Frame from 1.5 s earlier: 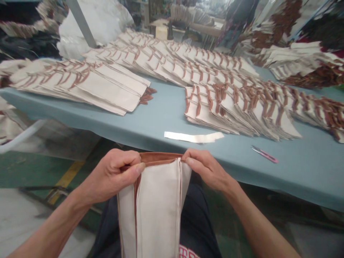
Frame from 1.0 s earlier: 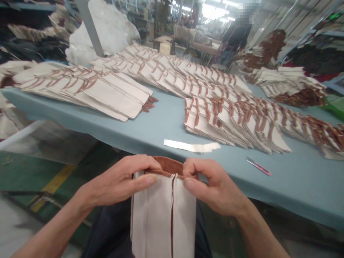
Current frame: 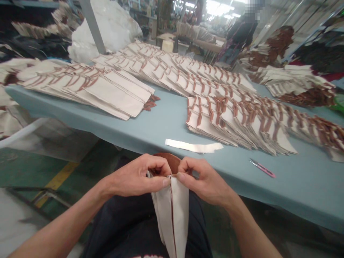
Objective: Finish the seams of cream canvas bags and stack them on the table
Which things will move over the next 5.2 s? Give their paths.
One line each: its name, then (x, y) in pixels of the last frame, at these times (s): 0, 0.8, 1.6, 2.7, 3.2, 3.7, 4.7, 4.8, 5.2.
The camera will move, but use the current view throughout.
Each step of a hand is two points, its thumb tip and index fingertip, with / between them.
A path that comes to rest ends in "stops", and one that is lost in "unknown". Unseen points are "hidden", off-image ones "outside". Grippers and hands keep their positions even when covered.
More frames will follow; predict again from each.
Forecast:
cream canvas bag with brown lining: (172, 206) (169, 207) (167, 206) (164, 204) (163, 206) (163, 209) (159, 227) (160, 226) (157, 224)
left hand: (169, 182)/(164, 185) (165, 184)/(164, 187) (167, 180)/(164, 186) (168, 176)/(162, 183) (166, 174)/(164, 179) (163, 184)/(161, 187) (159, 207)/(155, 218) (160, 207)/(155, 218) (163, 200)/(158, 212)
right hand: (177, 175)/(184, 181) (175, 178)/(181, 182) (173, 179)/(182, 184) (170, 177)/(178, 182) (174, 175)/(181, 184) (171, 180)/(180, 187) (164, 209)/(171, 209) (164, 212)/(171, 210) (163, 207)/(171, 207)

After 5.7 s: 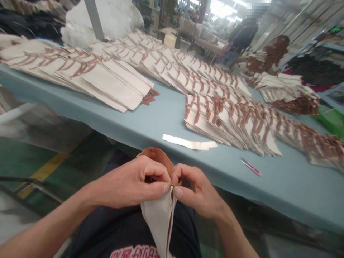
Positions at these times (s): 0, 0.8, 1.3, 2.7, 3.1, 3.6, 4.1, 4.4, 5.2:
left hand: (169, 189)/(162, 200) (166, 184)/(156, 195) (164, 185)/(155, 196) (165, 186)/(152, 194) (164, 185)/(150, 194) (165, 183)/(150, 195) (163, 176)/(147, 188) (170, 175)/(154, 191) (162, 189)/(158, 197)
right hand: (169, 191)/(177, 192) (166, 190)/(172, 192) (166, 189)/(172, 193) (163, 189)/(172, 193) (163, 189)/(172, 194) (162, 189)/(170, 194) (164, 186)/(172, 191) (166, 183)/(176, 189) (169, 188)/(170, 191)

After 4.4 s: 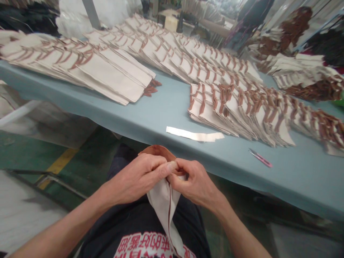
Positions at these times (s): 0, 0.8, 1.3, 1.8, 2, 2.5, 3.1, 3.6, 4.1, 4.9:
cream canvas bag with brown lining: (163, 201) (165, 200) (163, 198) (164, 199) (163, 199) (162, 199) (161, 201) (163, 198) (163, 196) (159, 193)
left hand: (174, 167)/(159, 183) (167, 182)/(163, 189) (165, 177)/(159, 187) (169, 177)/(162, 187) (170, 178)/(161, 188) (167, 178)/(158, 185) (161, 176)/(155, 180) (161, 166)/(156, 179) (163, 168)/(163, 177) (165, 169)/(158, 175)
right hand: (170, 176)/(181, 181) (174, 180)/(175, 183) (170, 174)/(170, 181) (176, 172)/(172, 181) (177, 174)/(174, 181) (175, 173)/(174, 180) (171, 172)/(170, 177) (173, 175)/(169, 175) (172, 173)/(173, 178) (162, 178)/(175, 180)

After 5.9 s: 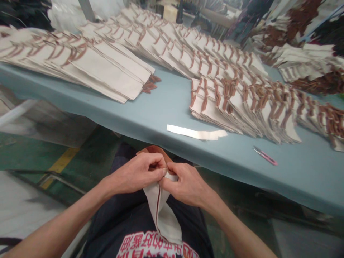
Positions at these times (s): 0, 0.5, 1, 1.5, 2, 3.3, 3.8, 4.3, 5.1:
cream canvas bag with brown lining: (157, 199) (159, 199) (163, 205) (164, 206) (169, 205) (184, 202) (178, 204) stops
left hand: (165, 170)/(159, 176) (164, 171)/(158, 179) (163, 176)/(164, 184) (167, 177)/(169, 185) (170, 180)/(175, 182) (182, 220)/(185, 175) (172, 174)/(170, 189) (177, 183)/(163, 198) (178, 177)/(167, 190)
right hand: (163, 180)/(171, 184) (162, 180)/(173, 184) (166, 184)/(177, 189) (166, 187)/(178, 191) (169, 184)/(175, 187) (183, 169)/(187, 185) (181, 176)/(190, 188) (173, 186)/(184, 192) (178, 183)/(187, 195)

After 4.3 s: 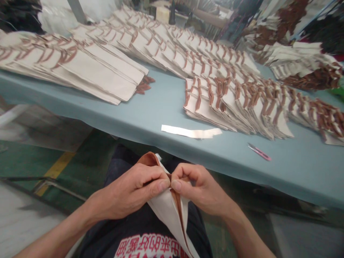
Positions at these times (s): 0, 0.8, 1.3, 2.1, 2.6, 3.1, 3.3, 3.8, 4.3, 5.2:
cream canvas bag with brown lining: (171, 207) (170, 206) (168, 205) (165, 203) (168, 205) (167, 211) (166, 211) (169, 213) (173, 214) (174, 211)
left hand: (169, 183)/(156, 198) (171, 177)/(160, 191) (166, 182)/(156, 192) (155, 175)/(149, 187) (172, 178)/(155, 196) (172, 191)/(155, 201) (169, 188)/(151, 199) (165, 190)/(160, 199) (169, 190)/(157, 202) (170, 190)/(155, 205)
right hand: (165, 186)/(177, 191) (171, 183)/(181, 195) (170, 186)/(178, 199) (171, 182)/(171, 195) (172, 179)/(178, 188) (172, 183)/(177, 195) (171, 183)/(175, 194) (172, 185)/(179, 196) (173, 184)/(180, 196) (175, 175)/(187, 192)

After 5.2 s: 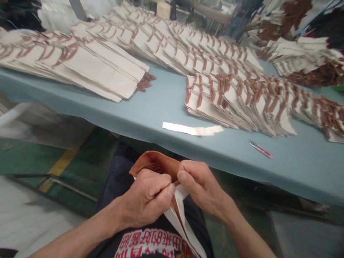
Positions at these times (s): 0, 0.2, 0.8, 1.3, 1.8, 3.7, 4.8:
cream canvas bag with brown lining: (176, 205) (177, 207) (152, 185) (179, 216) (171, 201) (180, 207) (183, 197)
left hand: (172, 186)/(157, 200) (173, 185)/(159, 201) (189, 212)/(182, 235) (171, 190)/(158, 208) (164, 187)/(154, 204) (189, 196)/(175, 206) (178, 186)/(169, 198)
right hand: (177, 170)/(189, 187) (174, 161)/(181, 182) (179, 170)/(178, 194) (167, 160)/(167, 182) (164, 152)/(169, 173) (181, 157)/(161, 157) (180, 153)/(167, 163)

